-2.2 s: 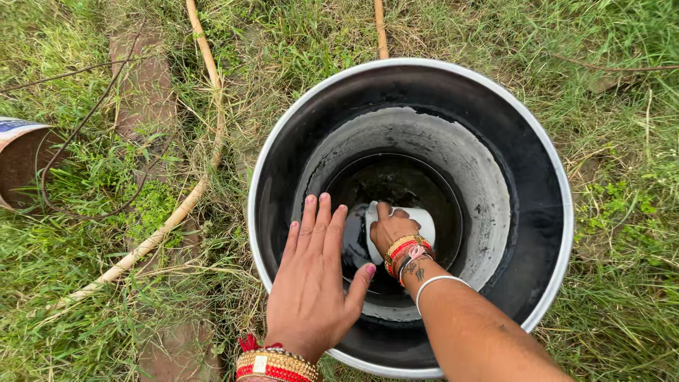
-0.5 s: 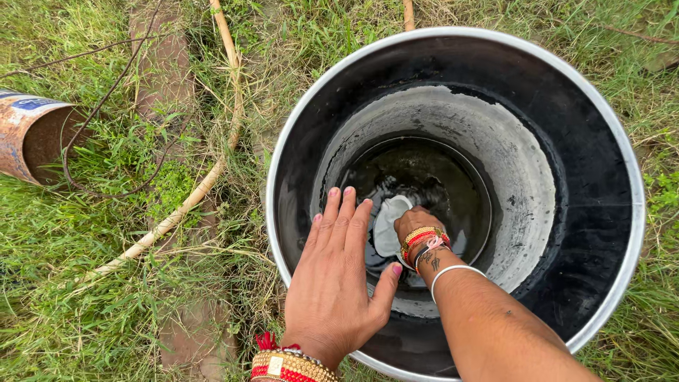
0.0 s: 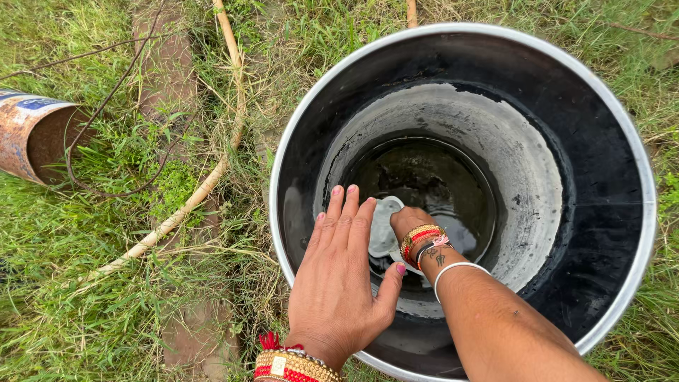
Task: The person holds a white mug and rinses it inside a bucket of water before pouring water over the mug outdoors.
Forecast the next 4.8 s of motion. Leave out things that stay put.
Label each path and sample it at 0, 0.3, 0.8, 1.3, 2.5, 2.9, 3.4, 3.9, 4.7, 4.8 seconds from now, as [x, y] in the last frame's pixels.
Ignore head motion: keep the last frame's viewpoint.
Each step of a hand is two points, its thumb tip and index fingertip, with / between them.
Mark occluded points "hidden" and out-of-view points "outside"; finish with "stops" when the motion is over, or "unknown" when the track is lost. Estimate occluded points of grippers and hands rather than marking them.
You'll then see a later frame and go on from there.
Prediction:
white plastic mug: [384, 227] [377, 214] [420, 207] hidden hidden hidden hidden hidden hidden hidden
left hand: [396, 266]/[364, 200] [395, 273]/[361, 195] [415, 317]/[344, 190] unknown
right hand: [413, 244]/[405, 228] [398, 242]/[388, 229] [446, 252]/[447, 244] unknown

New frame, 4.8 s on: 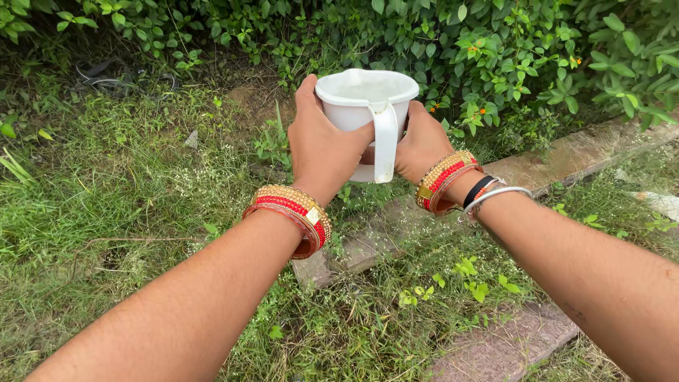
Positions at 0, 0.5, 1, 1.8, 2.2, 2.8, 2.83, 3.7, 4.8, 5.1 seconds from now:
white plastic mug: [367, 117] [379, 107] [419, 92] [470, 61] [453, 48] [412, 29] [408, 28] [314, 23] [239, 43] [236, 49]
left hand: [382, 123]/[308, 75] [393, 108]/[328, 64] [431, 88]/[374, 50] [486, 55]/[424, 33] [469, 40]/[409, 20] [422, 20]/[379, 4] [418, 19]/[375, 3] [322, 20]/[280, 3] [246, 36]/[202, 27] [240, 41]/[200, 33]
right hand: [359, 159]/[395, 110] [369, 143]/[406, 102] [408, 124]/[443, 93] [466, 94]/[486, 63] [453, 75]/[460, 48] [410, 55]/[424, 38] [406, 54]/[420, 37] [317, 48]/[328, 28] [243, 59]/[246, 47] [242, 64]/[248, 57]

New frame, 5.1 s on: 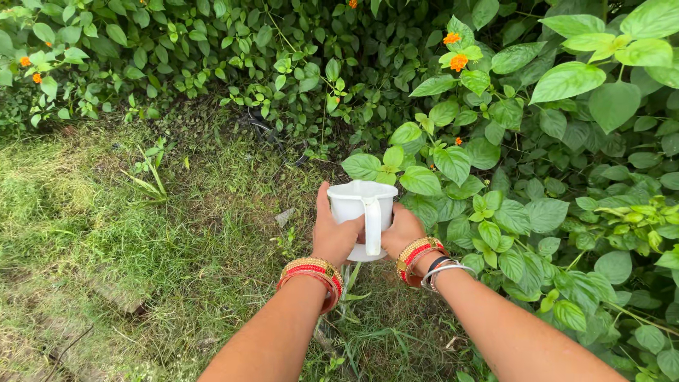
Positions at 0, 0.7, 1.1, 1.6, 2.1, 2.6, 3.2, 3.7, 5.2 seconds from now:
left hand: [369, 216]/[323, 180] [358, 206]/[320, 175] [363, 208]/[320, 176] [362, 208]/[322, 176] [362, 205]/[322, 176] [361, 206]/[320, 178] stops
right hand: [360, 239]/[380, 217] [354, 224]/[370, 204] [358, 226]/[375, 210] stops

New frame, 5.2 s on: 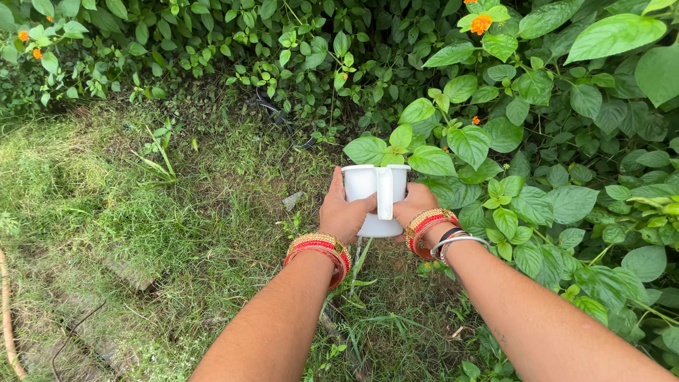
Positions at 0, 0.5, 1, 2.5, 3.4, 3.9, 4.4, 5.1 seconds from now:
white plastic mug: [377, 198] [381, 193] [380, 182] [373, 184] stops
left hand: [379, 198]/[336, 168] [382, 193]/[338, 164] [383, 182]/[340, 154] [374, 184]/[333, 159] [374, 183]/[353, 161] [374, 185]/[349, 161] [374, 185]/[351, 163] [374, 185]/[355, 166]
right hand: [375, 209]/[389, 200] [380, 204]/[393, 195] [382, 189]/[396, 185] [375, 190]/[388, 187] stops

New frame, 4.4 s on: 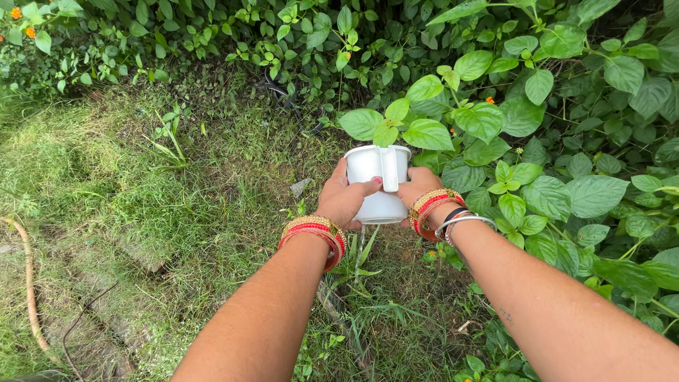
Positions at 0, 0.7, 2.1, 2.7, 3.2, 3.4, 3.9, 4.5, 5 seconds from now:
white plastic mug: [379, 183] [377, 181] [379, 182] [380, 180] [380, 170] stops
left hand: [381, 183]/[358, 158] [381, 182]/[361, 162] [381, 186]/[351, 163] [381, 185]/[346, 162] [376, 178]/[345, 154] stops
right hand: [386, 187]/[394, 185] [385, 183]/[395, 180] [389, 185]/[394, 181] [381, 179]/[398, 177] [385, 166]/[394, 166] [392, 164]/[396, 162] [390, 158]/[396, 161] [393, 157]/[395, 162] [393, 155]/[395, 166]

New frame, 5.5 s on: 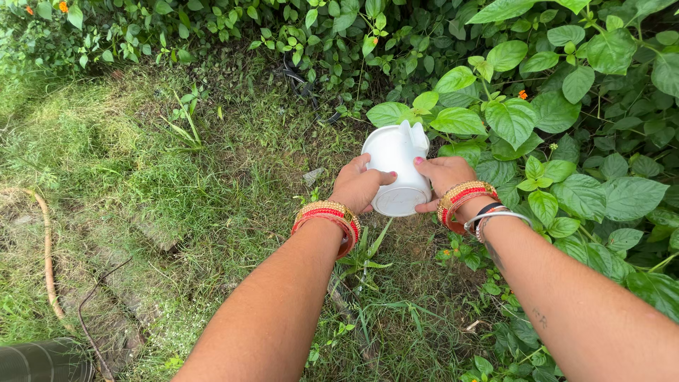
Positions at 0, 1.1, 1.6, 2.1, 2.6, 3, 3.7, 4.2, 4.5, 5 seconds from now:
white plastic mug: [397, 168] [255, 161] [216, 180] [213, 184] [219, 187] [216, 191] [205, 186] [197, 213] [194, 226] [179, 252]
left hand: [394, 177]/[364, 156] [256, 191]/[236, 161] [215, 209]/[191, 191] [211, 216]/[192, 202] [206, 218]/[197, 203] [209, 222]/[192, 208] [205, 219]/[186, 205] [192, 254]/[176, 230] [189, 274]/[170, 250] [185, 313]/[158, 298]
right hand: [416, 159]/[416, 168] [271, 177]/[276, 128] [231, 198]/[254, 174] [236, 206]/[251, 183] [239, 210]/[255, 188] [238, 211]/[254, 190] [230, 208]/[244, 188] [224, 236]/[234, 205] [228, 244]/[236, 218] [234, 267]/[231, 245]

